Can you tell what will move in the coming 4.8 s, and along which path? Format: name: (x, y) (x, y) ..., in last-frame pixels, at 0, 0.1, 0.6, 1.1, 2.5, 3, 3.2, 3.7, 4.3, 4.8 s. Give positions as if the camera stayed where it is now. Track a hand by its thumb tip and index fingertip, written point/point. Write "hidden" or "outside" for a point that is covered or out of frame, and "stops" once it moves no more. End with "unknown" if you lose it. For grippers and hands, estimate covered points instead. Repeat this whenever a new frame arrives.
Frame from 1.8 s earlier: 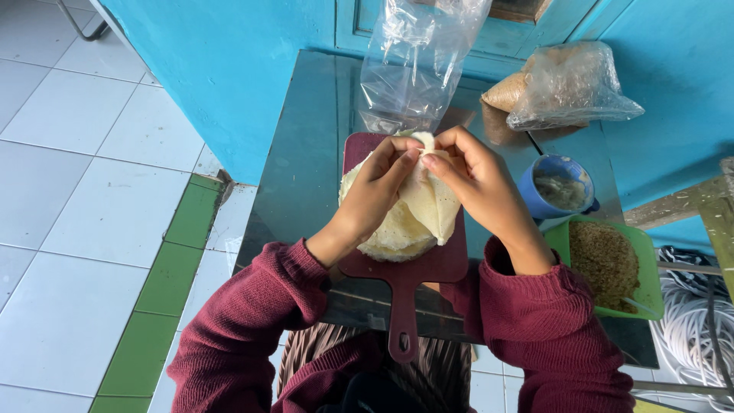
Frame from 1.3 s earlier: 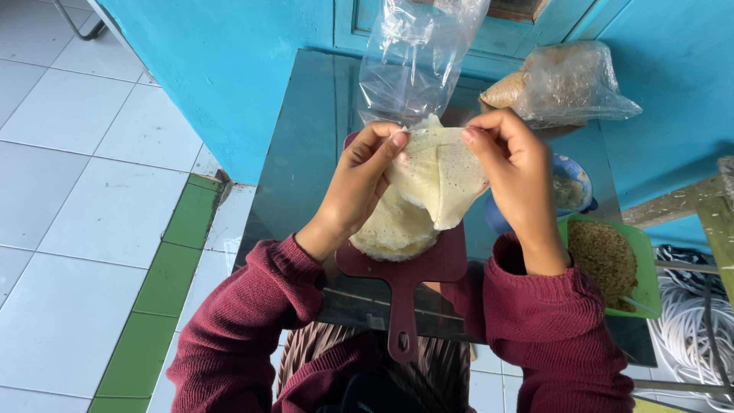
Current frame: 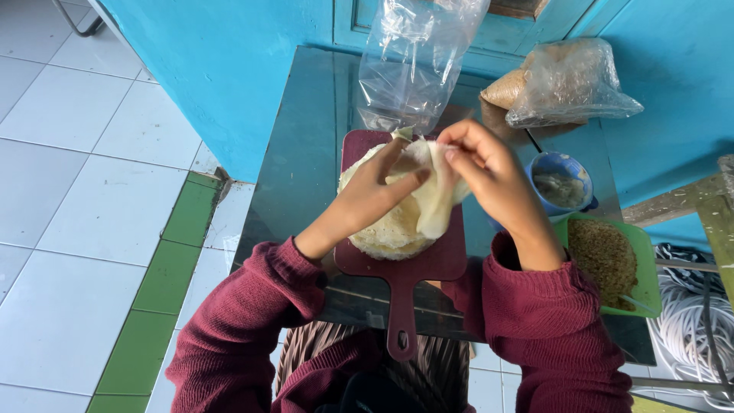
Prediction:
thin pale spring roll wrapper: (442, 189) (436, 195) (462, 170) (450, 191) (481, 180) (497, 149) (506, 147) (523, 152) (397, 191) hidden
thin pale spring roll wrapper: (422, 184) (421, 195) (418, 170) (420, 205) (421, 193) (415, 155) (411, 161) (346, 133) (349, 130) (405, 180)
left hand: (429, 170)/(418, 140) (425, 171)/(420, 160) (398, 138)/(400, 138) (432, 180)/(429, 171) (437, 166)/(442, 161) (402, 137)/(420, 128) (394, 131)/(412, 122) (355, 90)/(364, 92) (367, 106)/(359, 93) (402, 169)/(409, 155)
right hand: (449, 151)/(444, 148) (442, 154)/(434, 151) (467, 128)/(468, 131) (450, 150)/(447, 151) (476, 148)/(476, 144) (522, 116)/(528, 111) (543, 112)/(549, 106) (545, 112)/(543, 111) (385, 221)/(381, 203) (434, 189)/(430, 167)

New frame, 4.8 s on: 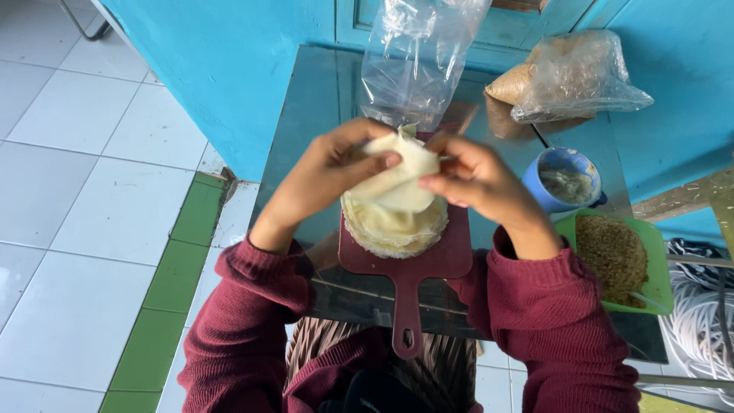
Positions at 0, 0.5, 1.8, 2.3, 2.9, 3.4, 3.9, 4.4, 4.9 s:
thin pale spring roll wrapper: (396, 174) (397, 196) (384, 204) (388, 195) (384, 201) (387, 195) (412, 173) (416, 188) (422, 180)
left hand: (392, 163)/(398, 148) (389, 231)/(391, 221) (382, 175)/(381, 160) (383, 169)/(377, 151) (376, 187)/(386, 189) (379, 185)/(393, 187) (411, 164)/(402, 147) (431, 187)/(422, 163) (418, 181)/(410, 162)
right hand: (426, 182)/(421, 159) (433, 218)/(430, 207) (414, 253)/(409, 230) (415, 214)/(414, 206) (405, 256)/(405, 230) (408, 224)/(408, 214) (438, 153)/(443, 148) (438, 160)/(440, 153) (454, 159)/(456, 150)

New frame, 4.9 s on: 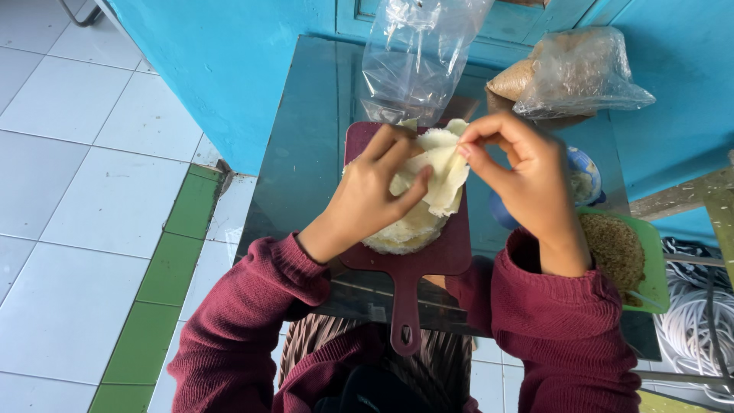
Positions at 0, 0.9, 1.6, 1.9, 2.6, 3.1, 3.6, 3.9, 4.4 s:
thin pale spring roll wrapper: (430, 172) (397, 177) (399, 158) (398, 187) (388, 177) (376, 166) hidden hidden hidden
thin pale spring roll wrapper: hidden hidden hidden (458, 144) (460, 115) (463, 105) (444, 86) (368, 161) (363, 160)
stack of pale round wrappers: (401, 213) (401, 213) (401, 213) (401, 213) (401, 213) (374, 174) (225, 28) (240, 47) (238, 43)
left hand: (426, 173)/(418, 153) (379, 170)/(379, 153) (381, 126)/(390, 120) (387, 128)/(399, 102) (412, 231)/(418, 179) (402, 173)/(405, 152) outside (259, 21)/(281, 31) (270, 31)/(293, 44)
right hand: (465, 151)/(469, 141) (438, 167)/(432, 146) (444, 132)/(433, 132) (439, 127)/(401, 126) (495, 79)/(487, 76) (496, 63)/(474, 47) (442, 64)/(427, 47) (376, 197)/(349, 175) (375, 200)/(355, 182)

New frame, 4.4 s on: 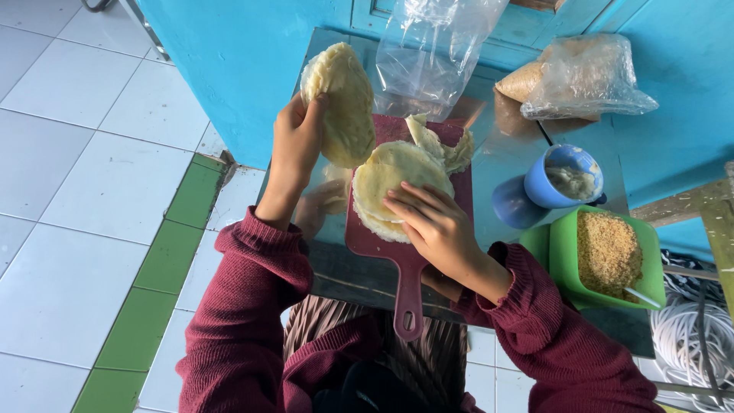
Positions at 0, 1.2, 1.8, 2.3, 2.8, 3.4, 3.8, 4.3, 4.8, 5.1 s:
stack of pale round wrappers: (339, 103) (392, 116) (393, 118) (390, 121) (390, 120) (397, 141) (382, 143) (328, 124) (319, 120) (328, 125)
thin pale spring roll wrapper: hidden hidden hidden (403, 159) (403, 157) (433, 149) (456, 129) (475, 122) (432, 120) (398, 182)
left hand: (330, 69)/(344, 78) (403, 158)/(401, 108) (399, 154)/(392, 115) (387, 160)/(384, 112) (389, 155)/(395, 125) (389, 151)/(393, 127) (347, 134)/(361, 110) (291, 116)/(326, 89) (277, 114)/(310, 88) (287, 118)/(320, 99)
right hand: (404, 216)/(388, 200) (423, 157)/(419, 146) (409, 171)/(412, 160) (430, 141)/(425, 139) (405, 163)/(410, 151) (434, 125)/(417, 115) (478, 77)/(472, 85) (490, 65)/(470, 68) (436, 96)/(432, 100) (383, 213)/(376, 188)

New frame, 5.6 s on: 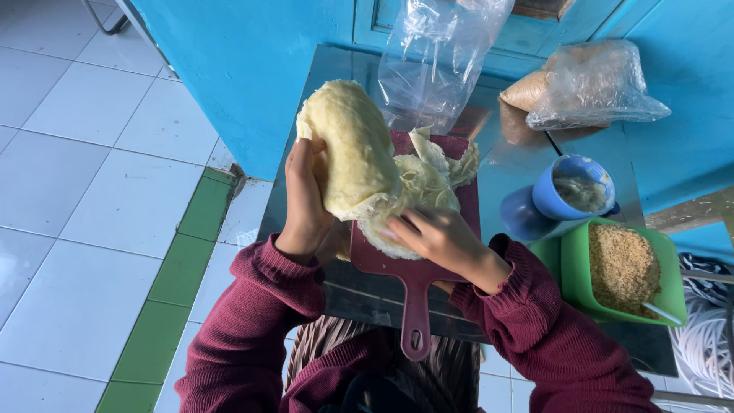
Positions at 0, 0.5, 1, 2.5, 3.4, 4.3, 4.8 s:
stack of pale round wrappers: (350, 149) (339, 135) (337, 133) (365, 141) (352, 128) (386, 134) (401, 146)
thin pale spring roll wrapper: (415, 201) (408, 205) (408, 207) (424, 214) (421, 224) stops
left hand: (312, 132)/(340, 116) (300, 127)/(315, 108) (306, 122)/(313, 94) (347, 113)/(341, 88) (332, 105)/(325, 75) (364, 140)/(384, 108) (404, 192)/(400, 139)
right hand: (387, 233)/(394, 221) (440, 151)/(435, 155) (363, 232)/(343, 190) (431, 201)/(445, 205) (430, 189)/(446, 160) (409, 203)/(416, 182) (405, 178)/(415, 164)

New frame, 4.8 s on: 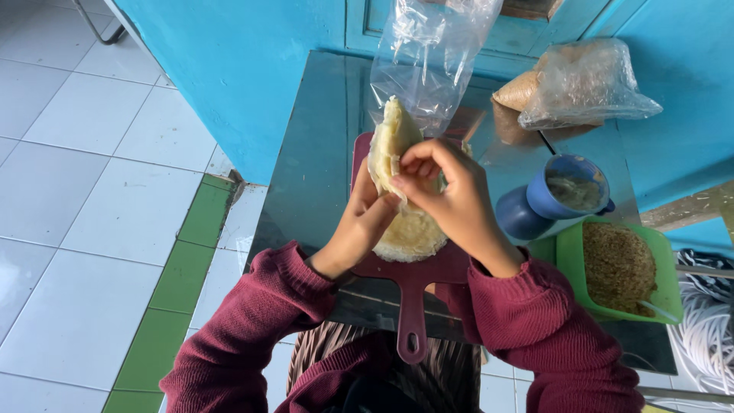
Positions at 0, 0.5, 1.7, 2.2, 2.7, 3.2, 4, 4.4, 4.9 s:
stack of pale round wrappers: (393, 147) (384, 160) (381, 160) (394, 177) (393, 175) (306, 146) (317, 146) (330, 149) (334, 146)
thin pale spring roll wrapper: hidden (397, 190) (423, 167) (424, 178) (440, 152) (430, 178) (404, 205) (403, 209) (401, 210)
left hand: (397, 193)/(393, 140) (388, 180)/(384, 155) (367, 175)/(371, 154) (399, 185)/(396, 142) (370, 168)/(380, 143) (264, 145)/(283, 118) (279, 136)/(297, 113) (297, 135)/(307, 113) (303, 133)/(312, 112)
right hand: (398, 179)/(407, 165) (406, 180)/(413, 169) (442, 150)/(444, 136) (415, 139)/(408, 145) (445, 115)/(463, 113) (433, 126)/(425, 119) (374, 218)/(385, 210) (383, 240)/(392, 226) (413, 176)/(414, 165)

